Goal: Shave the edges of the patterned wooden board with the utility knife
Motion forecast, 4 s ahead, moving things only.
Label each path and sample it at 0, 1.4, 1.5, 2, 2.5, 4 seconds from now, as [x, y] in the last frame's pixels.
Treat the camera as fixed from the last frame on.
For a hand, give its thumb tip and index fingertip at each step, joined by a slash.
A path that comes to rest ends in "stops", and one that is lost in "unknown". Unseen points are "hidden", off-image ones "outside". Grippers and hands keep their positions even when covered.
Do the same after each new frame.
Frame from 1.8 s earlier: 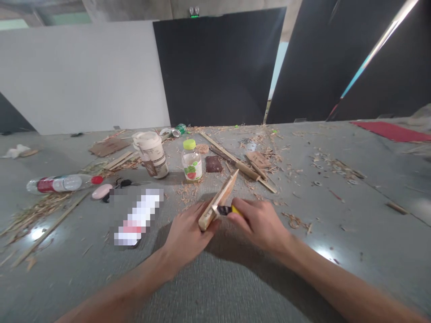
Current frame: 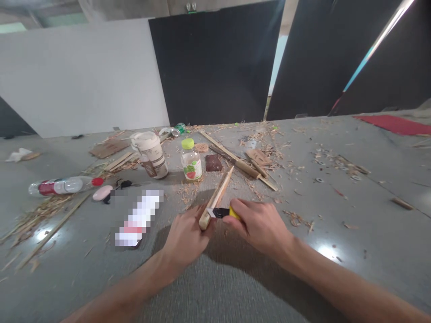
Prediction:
yellow and black utility knife: [228, 213] [233, 203] [225, 217] [252, 179] [229, 211] [229, 219]
right hand: [223, 219]/[234, 217] [229, 205]/[240, 209] [222, 221]/[233, 220] [244, 184]/[253, 192] [226, 213]/[240, 217] [227, 221]/[240, 223]

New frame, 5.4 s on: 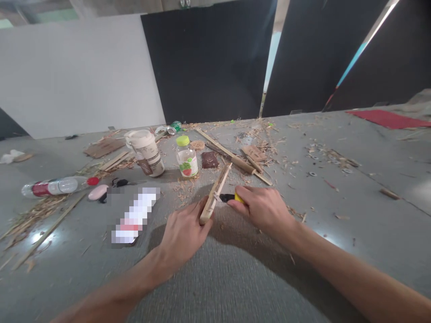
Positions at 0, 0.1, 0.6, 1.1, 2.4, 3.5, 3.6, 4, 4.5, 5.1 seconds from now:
yellow and black utility knife: [233, 197] [233, 195] [234, 190] [245, 173] [249, 175] [225, 207] [225, 207] [244, 175] [218, 209] [221, 209]
left hand: [207, 213]/[209, 203] [207, 212]/[210, 200] [205, 213]/[208, 198] [210, 212]/[210, 210] [208, 210]/[209, 213] [210, 213]/[216, 202] [210, 213]/[215, 205] [213, 217]/[213, 224] [212, 216]/[213, 223] [213, 216]/[213, 219]
right hand: [228, 201]/[240, 202] [230, 196]/[241, 197] [230, 190]/[241, 199] [240, 173]/[250, 180] [245, 176]/[254, 188] [220, 212]/[233, 211] [219, 213]/[232, 212] [237, 180]/[247, 186] [215, 216]/[222, 216] [220, 212]/[228, 212]

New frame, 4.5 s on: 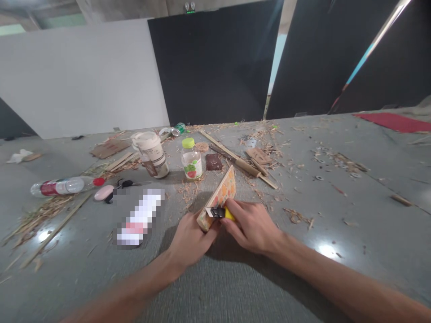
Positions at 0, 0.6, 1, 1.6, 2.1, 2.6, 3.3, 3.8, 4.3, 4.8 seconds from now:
yellow and black utility knife: [224, 213] [227, 213] [240, 187] [234, 203] [255, 178] [237, 196] [231, 210] [239, 194] [253, 178] [242, 197]
left hand: [217, 219]/[218, 226] [219, 220]/[218, 223] [219, 219]/[218, 225] [217, 216]/[217, 218] [215, 216]/[217, 212] [215, 215]/[215, 217] [216, 216]/[217, 215] [217, 213]/[218, 210] [217, 219]/[220, 205] [217, 217]/[219, 209]
right hand: [221, 220]/[228, 219] [226, 216]/[234, 215] [241, 191]/[249, 193] [232, 209]/[240, 208] [251, 180]/[257, 185] [237, 198]/[244, 199] [230, 214]/[239, 217] [237, 198]/[248, 199] [250, 183]/[259, 190] [237, 204]/[247, 205]

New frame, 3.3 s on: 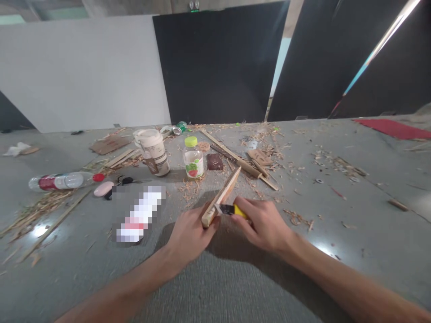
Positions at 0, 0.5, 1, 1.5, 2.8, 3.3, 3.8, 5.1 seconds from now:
patterned wooden board: [222, 196] [222, 194] [222, 199] [223, 197] [216, 194] [228, 209] [219, 196] [218, 198]
yellow and black utility knife: [233, 210] [241, 194] [255, 179] [244, 197] [232, 212] [259, 177] [242, 198] [249, 174]
left hand: [217, 216]/[218, 214] [218, 213]/[220, 210] [219, 218]/[222, 205] [218, 216]/[220, 209] [206, 217]/[209, 193] [216, 231]/[220, 202] [208, 215]/[209, 194] [215, 214]/[216, 199]
right hand: [232, 213]/[241, 217] [239, 198]/[249, 200] [252, 183]/[261, 191] [239, 204]/[249, 205] [232, 215]/[241, 217] [256, 181]/[264, 190] [240, 203]/[248, 210] [247, 177]/[253, 182]

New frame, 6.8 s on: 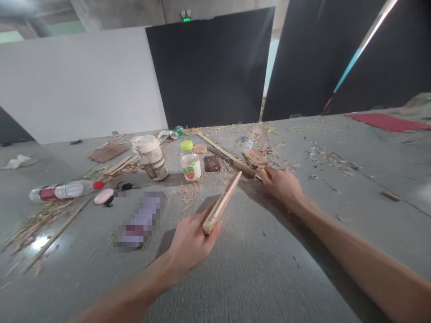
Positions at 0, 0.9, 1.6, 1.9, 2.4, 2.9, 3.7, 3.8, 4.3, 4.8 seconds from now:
patterned wooden board: [222, 203] [218, 200] [230, 209] [232, 210] [234, 212] [235, 204] [221, 221] [222, 226] [218, 231] [218, 230]
yellow and black utility knife: [264, 171] [245, 186] [256, 183] [258, 182] [260, 180] [267, 186] [263, 203] [266, 209] [258, 228] [256, 224]
left hand: [217, 221]/[219, 216] [217, 215]/[221, 214] [219, 237]/[223, 202] [219, 239]/[223, 202] [225, 249]/[225, 201] [231, 239]/[224, 198] [211, 210]/[213, 211] [211, 216]/[213, 214] [213, 232]/[216, 219] [213, 233]/[214, 215]
right hand: [257, 169]/[265, 182] [242, 189]/[254, 198] [245, 183]/[257, 194] [245, 182]/[256, 194] [248, 182]/[257, 194] [256, 188]/[257, 192] [252, 205]/[246, 204] [253, 212]/[243, 204] [249, 232]/[245, 223] [244, 230]/[246, 223]

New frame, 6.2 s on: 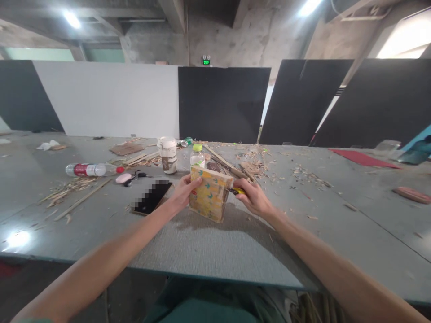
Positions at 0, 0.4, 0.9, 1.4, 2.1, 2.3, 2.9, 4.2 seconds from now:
yellow and black utility knife: [237, 191] [234, 194] [234, 195] [232, 196] [232, 194] [234, 195] [234, 197] [230, 198]
left hand: [202, 180]/[204, 182] [201, 174]/[199, 184] [203, 170]/[200, 183] [201, 171]/[201, 182] stops
right hand: [237, 198]/[233, 191] [235, 195]/[238, 200] [234, 195]/[238, 200] [233, 195]/[238, 203] [234, 194]/[236, 199] [231, 197]/[239, 200] [231, 198]/[237, 202] [227, 206]/[235, 207]

